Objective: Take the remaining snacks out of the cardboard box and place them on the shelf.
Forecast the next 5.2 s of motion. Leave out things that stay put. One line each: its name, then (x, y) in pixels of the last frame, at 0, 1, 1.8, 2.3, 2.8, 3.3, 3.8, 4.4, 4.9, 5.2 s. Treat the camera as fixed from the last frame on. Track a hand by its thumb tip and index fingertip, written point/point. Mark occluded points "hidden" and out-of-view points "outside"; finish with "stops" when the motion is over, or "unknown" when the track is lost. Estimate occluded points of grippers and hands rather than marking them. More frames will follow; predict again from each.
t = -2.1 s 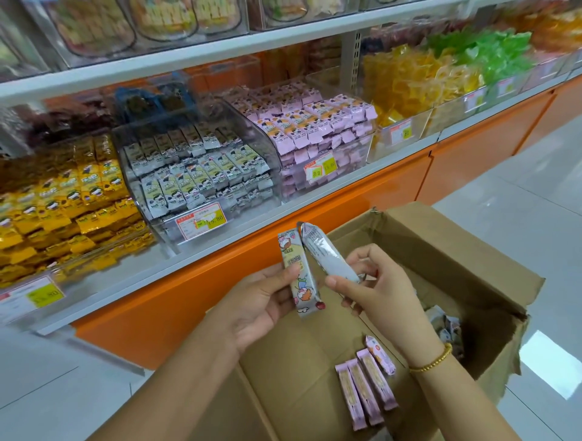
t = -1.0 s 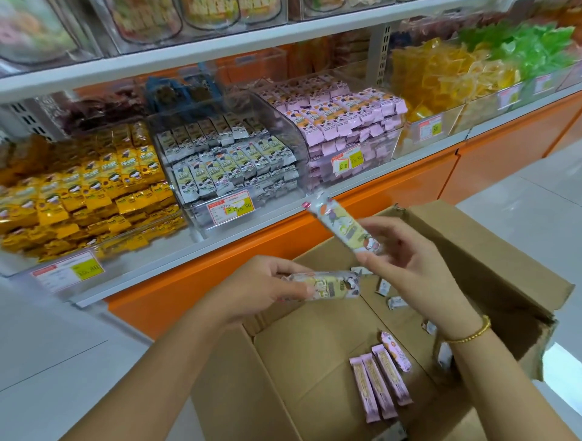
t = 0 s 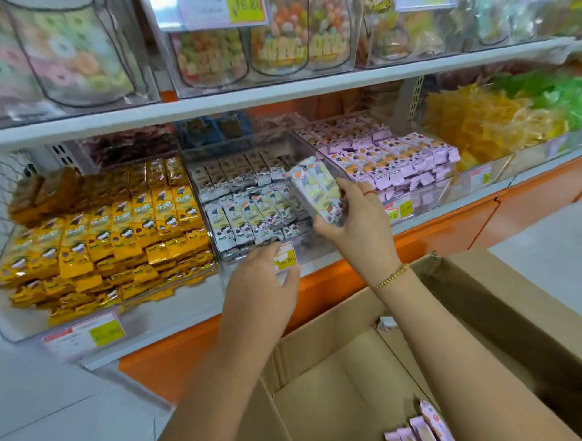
pair of silver snack bars: outside outside outside (522, 406) (501, 367) outside outside (525, 417) (276, 232) (232, 214)
left hand: (297, 255)/(276, 229) (279, 258)/(270, 223) outside outside outside (397, 376)/(385, 357) (397, 357)/(411, 338) (375, 316)/(395, 308) (244, 254)/(252, 247) (221, 265)/(207, 238)
right hand: (315, 217)/(332, 183) (289, 174)/(280, 154) (499, 417)/(503, 411) (488, 417)/(501, 418) (437, 379)/(453, 366) (386, 394)/(397, 351) (451, 370)/(411, 343) (400, 367)/(404, 307) (259, 259)/(291, 206) (221, 220)/(249, 213)

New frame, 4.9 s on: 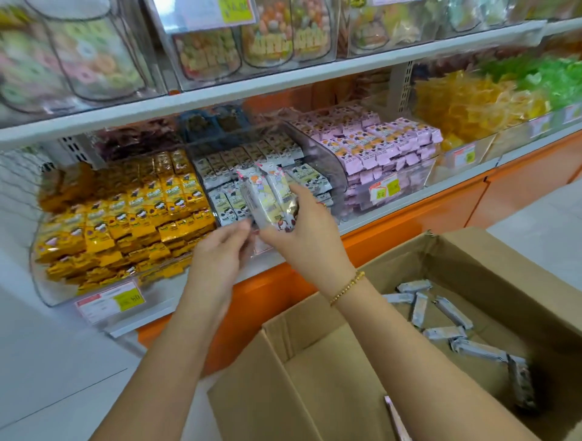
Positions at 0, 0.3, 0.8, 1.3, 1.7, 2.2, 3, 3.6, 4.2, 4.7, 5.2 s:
pair of silver snack bars: (269, 195) (234, 192) hidden hidden hidden hidden hidden hidden hidden hidden hidden
silver snack bar: (419, 309) (419, 309) (419, 309) (419, 309) (419, 309) (414, 315) (383, 288) (373, 276) (334, 178) (256, 196) hidden
silver snack bar: (444, 333) (444, 333) (444, 333) (444, 333) (444, 333) (419, 321) (416, 312) (415, 315) (345, 224) hidden hidden
left hand: (244, 225)/(252, 220) (225, 239)/(212, 217) (304, 239)/(293, 262) (376, 327)/(364, 311) (358, 380)/(331, 358) (373, 367)/(342, 353) (388, 290)/(375, 285) (374, 283)/(343, 276) (346, 219)/(317, 199) (266, 239)/(253, 215) (344, 290)/(344, 295)
right hand: (258, 227)/(285, 183) (224, 201)/(249, 195) (339, 225)/(353, 232) (469, 319)/(448, 287) (446, 347)/(407, 305) (422, 325)/(415, 314) (411, 291)/(390, 297) (414, 281)/(384, 292) (330, 191)/(327, 207) (252, 183)/(275, 186) (361, 232)/(372, 238)

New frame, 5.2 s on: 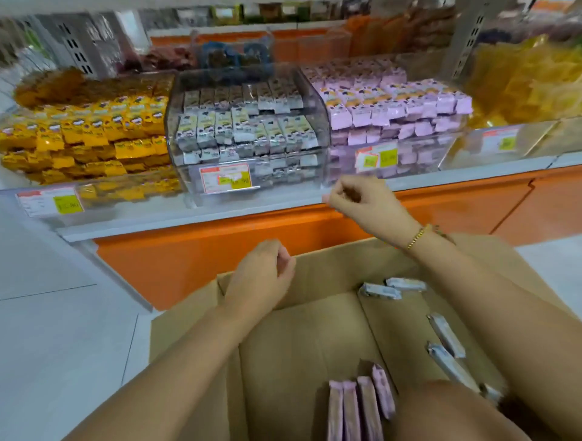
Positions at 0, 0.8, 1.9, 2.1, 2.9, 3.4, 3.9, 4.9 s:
silver snack bar: (452, 366) (392, 329) (384, 321) (373, 277) (326, 293) (394, 309) (318, 251) (259, 120)
silver snack bar: (380, 291) (380, 291) (346, 283) (307, 274) (296, 251) (326, 250) (255, 220) hidden
left hand: (291, 256)/(288, 260) (311, 379)/(295, 348) (376, 303)/(369, 300) (335, 272)/(338, 283) (324, 310)/(324, 296) (362, 319)/(357, 302) (311, 273)/(303, 263) (232, 183)/(205, 148)
right hand: (326, 196)/(339, 207) (404, 337)/(399, 322) (391, 318)/(372, 306) (391, 296)/(374, 277) (329, 311)/(320, 295) (384, 285)/(362, 266) (286, 262)/(323, 227) (260, 101)/(283, 94)

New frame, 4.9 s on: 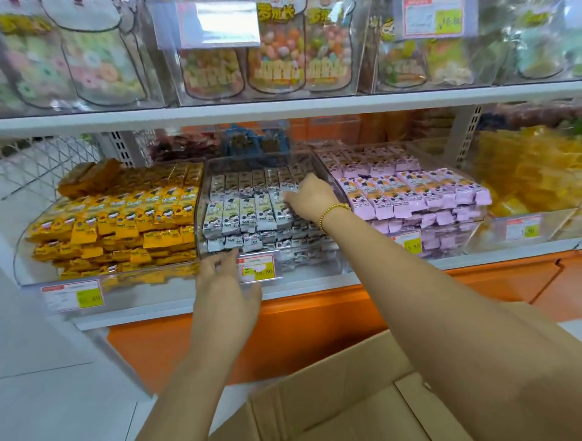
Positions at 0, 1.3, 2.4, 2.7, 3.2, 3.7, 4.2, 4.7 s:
silver snack bar: hidden (524, 432) outside outside (434, 338) (340, 214) (328, 176) (318, 181)
silver snack bar: hidden outside outside outside (396, 365) (298, 245) (306, 204) (300, 194)
left hand: (257, 277)/(232, 241) outside outside (395, 424)/(361, 360) (340, 308)/(332, 291) (281, 228)/(297, 230) (294, 192)/(307, 201) (305, 216)/(300, 195)
right hand: (284, 192)/(305, 183) outside/(502, 418) (454, 379)/(429, 367) (421, 386)/(382, 366) (359, 301)/(341, 265) (335, 244)/(331, 218) (319, 207)/(315, 185) (320, 226)/(318, 210)

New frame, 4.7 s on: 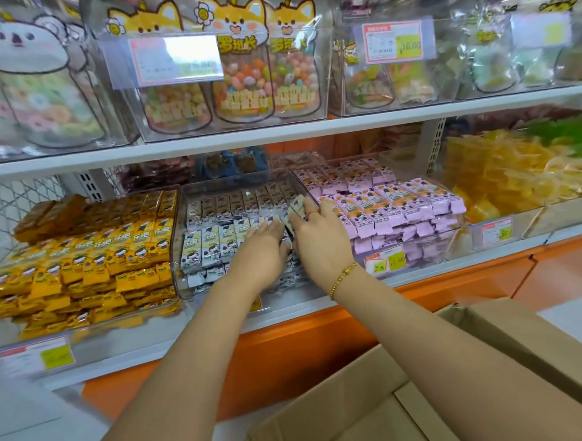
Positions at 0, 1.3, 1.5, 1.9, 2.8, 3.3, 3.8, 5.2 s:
pink snack bar: hidden outside outside (432, 429) (398, 197) (309, 172) stops
pink snack bar: hidden outside outside (445, 405) (420, 192) (322, 167) (327, 172) (327, 172)
pink snack bar: outside outside outside outside outside outside outside (425, 405)
pink snack bar: outside outside outside outside outside outside outside (439, 395)
left hand: (287, 239)/(281, 217) outside outside (429, 423)/(426, 414) (377, 216)/(349, 204) (340, 230)/(329, 207) (369, 289)/(367, 313) (432, 422)/(446, 413)
right hand: (304, 248)/(300, 230) outside outside (455, 412)/(444, 416) (408, 216)/(430, 193) (310, 169)/(333, 178) (385, 249)/(409, 262) (449, 403)/(445, 405)

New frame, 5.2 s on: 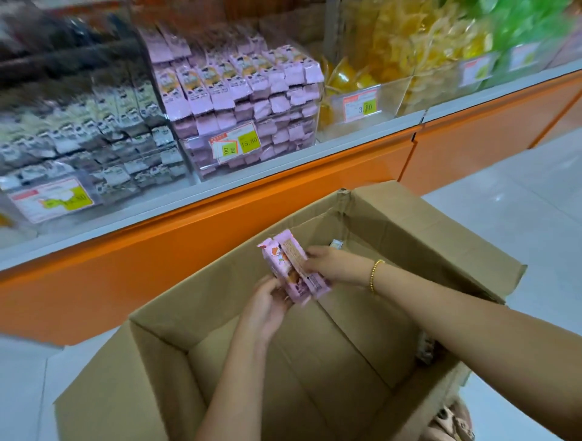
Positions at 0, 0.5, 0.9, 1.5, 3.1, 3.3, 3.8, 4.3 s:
silver snack bar: (426, 347) (426, 347) (426, 347) (426, 347) (426, 347) (426, 347) (426, 347) (402, 308)
pink snack bar: (283, 270) (279, 208) (262, 148) (179, 39) hidden hidden hidden hidden
pink snack bar: (301, 262) (296, 181) (288, 139) (197, 35) hidden hidden hidden hidden
left hand: (288, 282)/(295, 273) (272, 207)/(290, 190) (264, 154)/(282, 138) (169, 44)/(155, 23) (194, 56)/(178, 24) (192, 52)/(190, 37) (319, 261)/(321, 266) (332, 280)/(318, 267)
right hand: (302, 265)/(302, 268) (299, 198)/(302, 174) (273, 184)/(284, 118) (194, 39)/(219, 54) (269, 36)/(264, 31) (272, 27)/(278, 32) unknown

